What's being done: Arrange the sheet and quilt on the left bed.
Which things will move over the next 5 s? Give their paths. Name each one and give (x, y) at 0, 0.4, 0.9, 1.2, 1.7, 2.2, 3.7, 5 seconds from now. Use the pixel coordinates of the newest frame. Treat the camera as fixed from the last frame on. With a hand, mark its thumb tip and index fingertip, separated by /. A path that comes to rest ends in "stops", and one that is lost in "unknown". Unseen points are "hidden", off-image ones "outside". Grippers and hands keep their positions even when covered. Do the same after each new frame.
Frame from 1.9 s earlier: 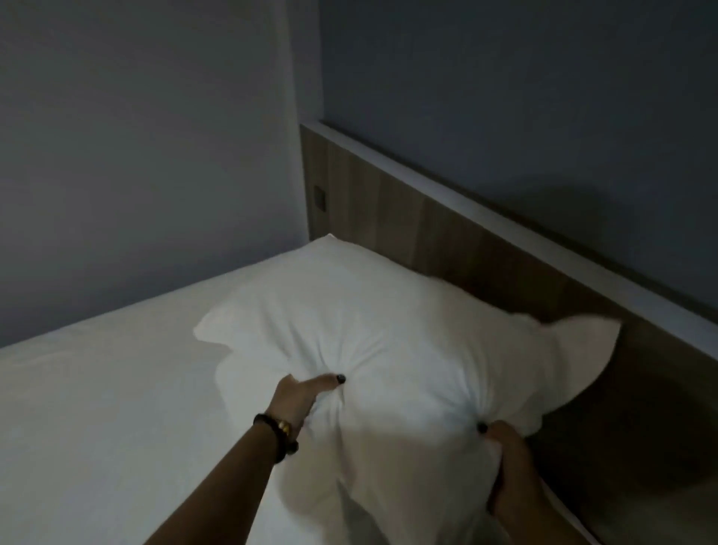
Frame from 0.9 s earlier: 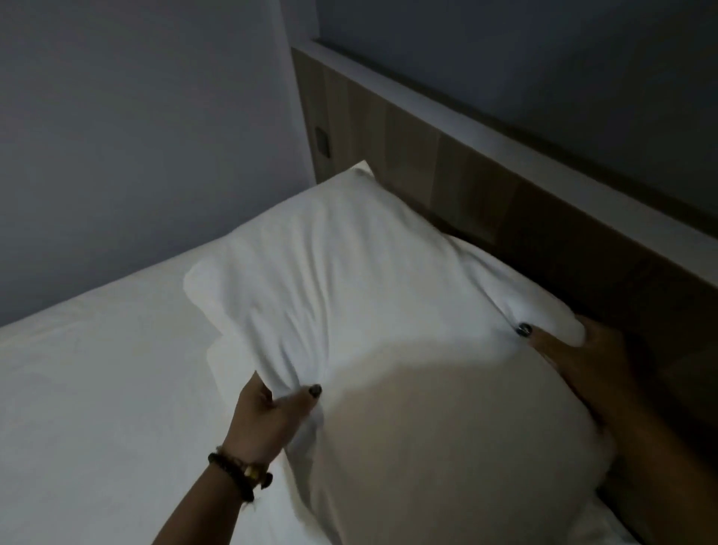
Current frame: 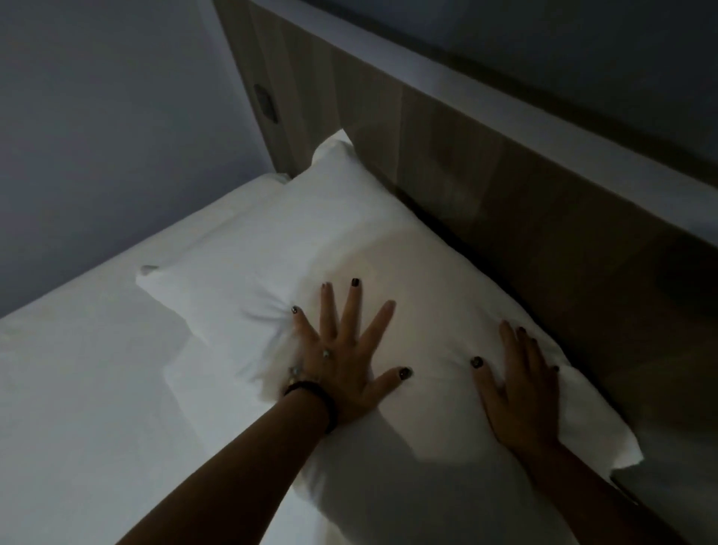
white pillow: (381, 337) (393, 321) (389, 325) (397, 335) (373, 352) stops
folded white quilt: (224, 416) (224, 416) (224, 416) (224, 416) (280, 450) (295, 441) (316, 408) (316, 408)
left hand: (407, 368)/(389, 299) (411, 323)/(392, 277) (408, 318)/(391, 274) (381, 357)/(359, 314) outside outside outside outside
right hand: (476, 360)/(502, 324) (459, 314)/(483, 295) (448, 306)/(473, 289) (459, 314)/(478, 292) outside/(251, 513) outside outside outside

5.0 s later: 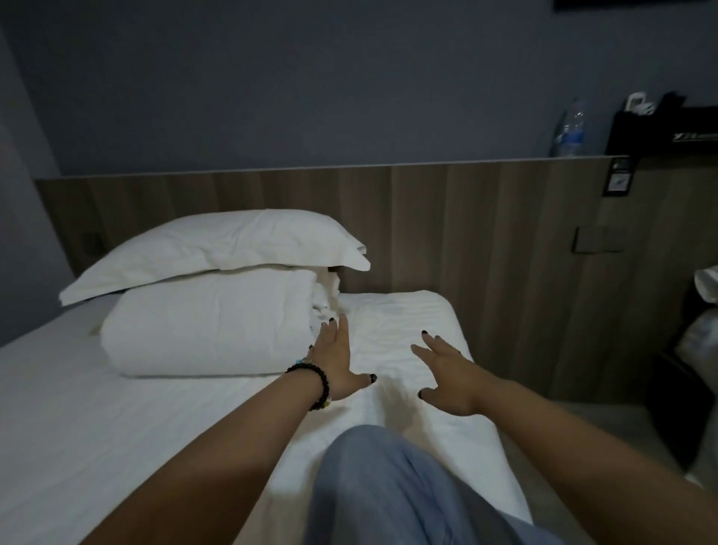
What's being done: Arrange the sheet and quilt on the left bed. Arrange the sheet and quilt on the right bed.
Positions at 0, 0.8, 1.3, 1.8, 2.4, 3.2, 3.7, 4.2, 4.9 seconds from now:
left hand: (377, 373)/(339, 312) (403, 393)/(383, 375) (402, 387)/(387, 362) (401, 394)/(390, 366) (402, 384)/(389, 360) (496, 372)/(470, 351) (685, 381)/(658, 333) outside outside
right hand: (417, 387)/(413, 337) (439, 397)/(429, 369) (380, 344)/(375, 332) (422, 312)/(435, 303) (445, 358)/(460, 348) (575, 396)/(587, 365) outside outside outside

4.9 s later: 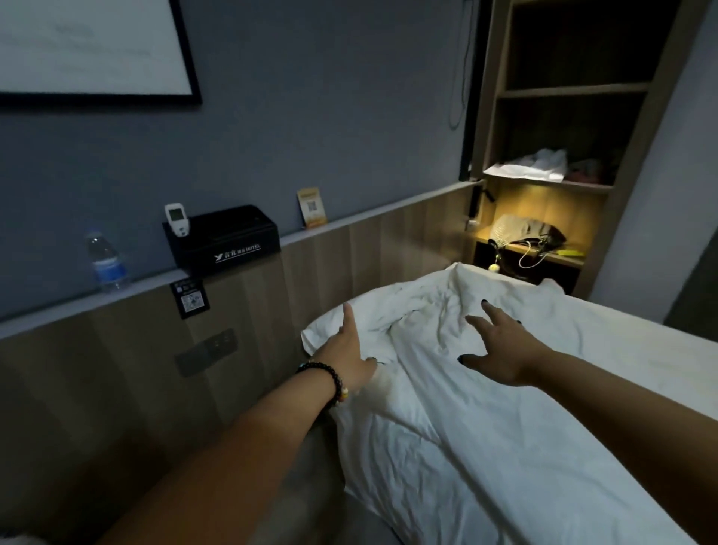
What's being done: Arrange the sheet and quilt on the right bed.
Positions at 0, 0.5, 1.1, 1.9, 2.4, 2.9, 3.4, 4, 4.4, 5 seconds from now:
rumpled white quilt: (494, 405) (494, 405) (494, 405) (466, 365) (456, 366) (454, 335) (487, 347) (549, 352) (558, 363) (557, 373)
left hand: (377, 356)/(346, 297) (445, 386)/(412, 326) (454, 356)/(426, 332) (455, 403)/(435, 405) (455, 371)/(445, 385) (496, 313)/(497, 318) (485, 308)/(489, 313) (650, 291)/(647, 282) (603, 348)/(578, 354) (519, 353)/(501, 358)
right hand: (455, 353)/(466, 308) (528, 393)/(530, 337) (515, 360)/(527, 331) (503, 361)/(508, 347) (473, 377)/(479, 360) (529, 331)/(526, 328) (598, 344)/(596, 346) (688, 337)/(675, 281) outside/(702, 324) outside

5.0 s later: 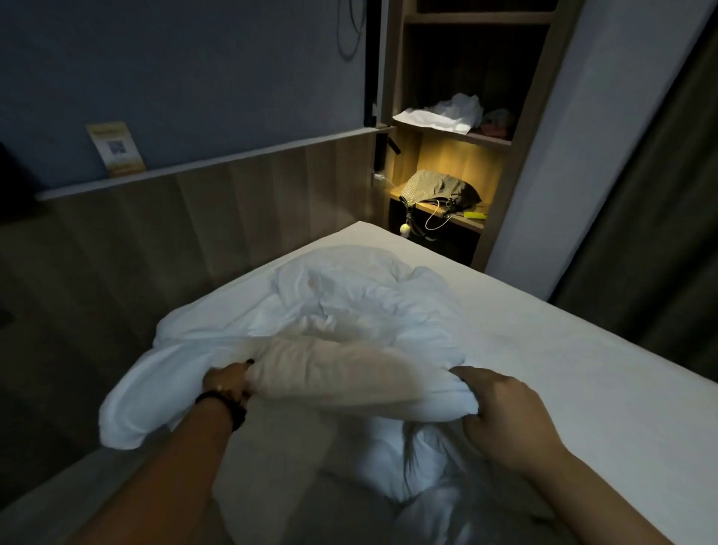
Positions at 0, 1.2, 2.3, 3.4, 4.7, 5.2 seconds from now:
rumpled white quilt: (320, 365) (328, 413) outside hidden hidden hidden
left hand: (241, 349)/(238, 352) (345, 493)/(322, 476) outside unknown
right hand: (465, 418)/(438, 377) (475, 423)/(466, 403) outside unknown

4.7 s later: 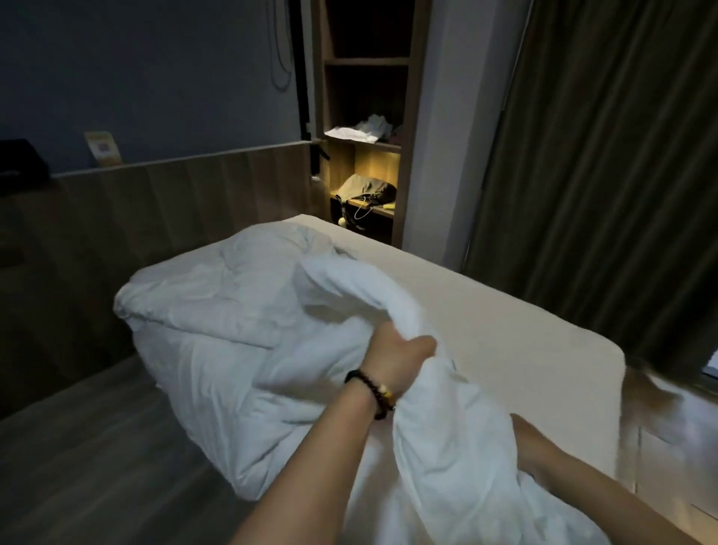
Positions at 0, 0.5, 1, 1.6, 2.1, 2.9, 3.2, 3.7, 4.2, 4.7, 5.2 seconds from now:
rumpled white quilt: hidden hidden hidden (585, 276) (646, 274) (519, 286) (527, 286) (620, 252) (600, 240) (651, 226) (587, 254)

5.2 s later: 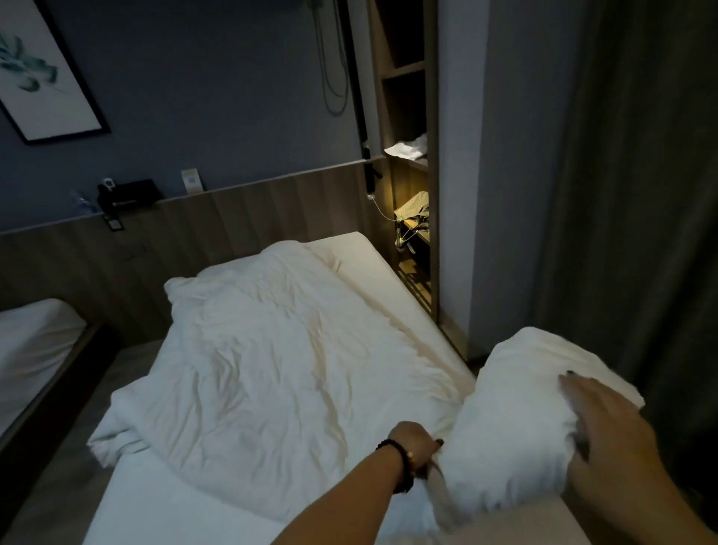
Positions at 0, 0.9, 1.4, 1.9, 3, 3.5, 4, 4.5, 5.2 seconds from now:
rumpled white quilt: (303, 376) (254, 406) (312, 339) (356, 290) (309, 339) stops
left hand: (432, 433)/(432, 451) (348, 541)/(358, 538) unknown
right hand: (553, 427)/(563, 379) (449, 286)/(474, 297) unknown

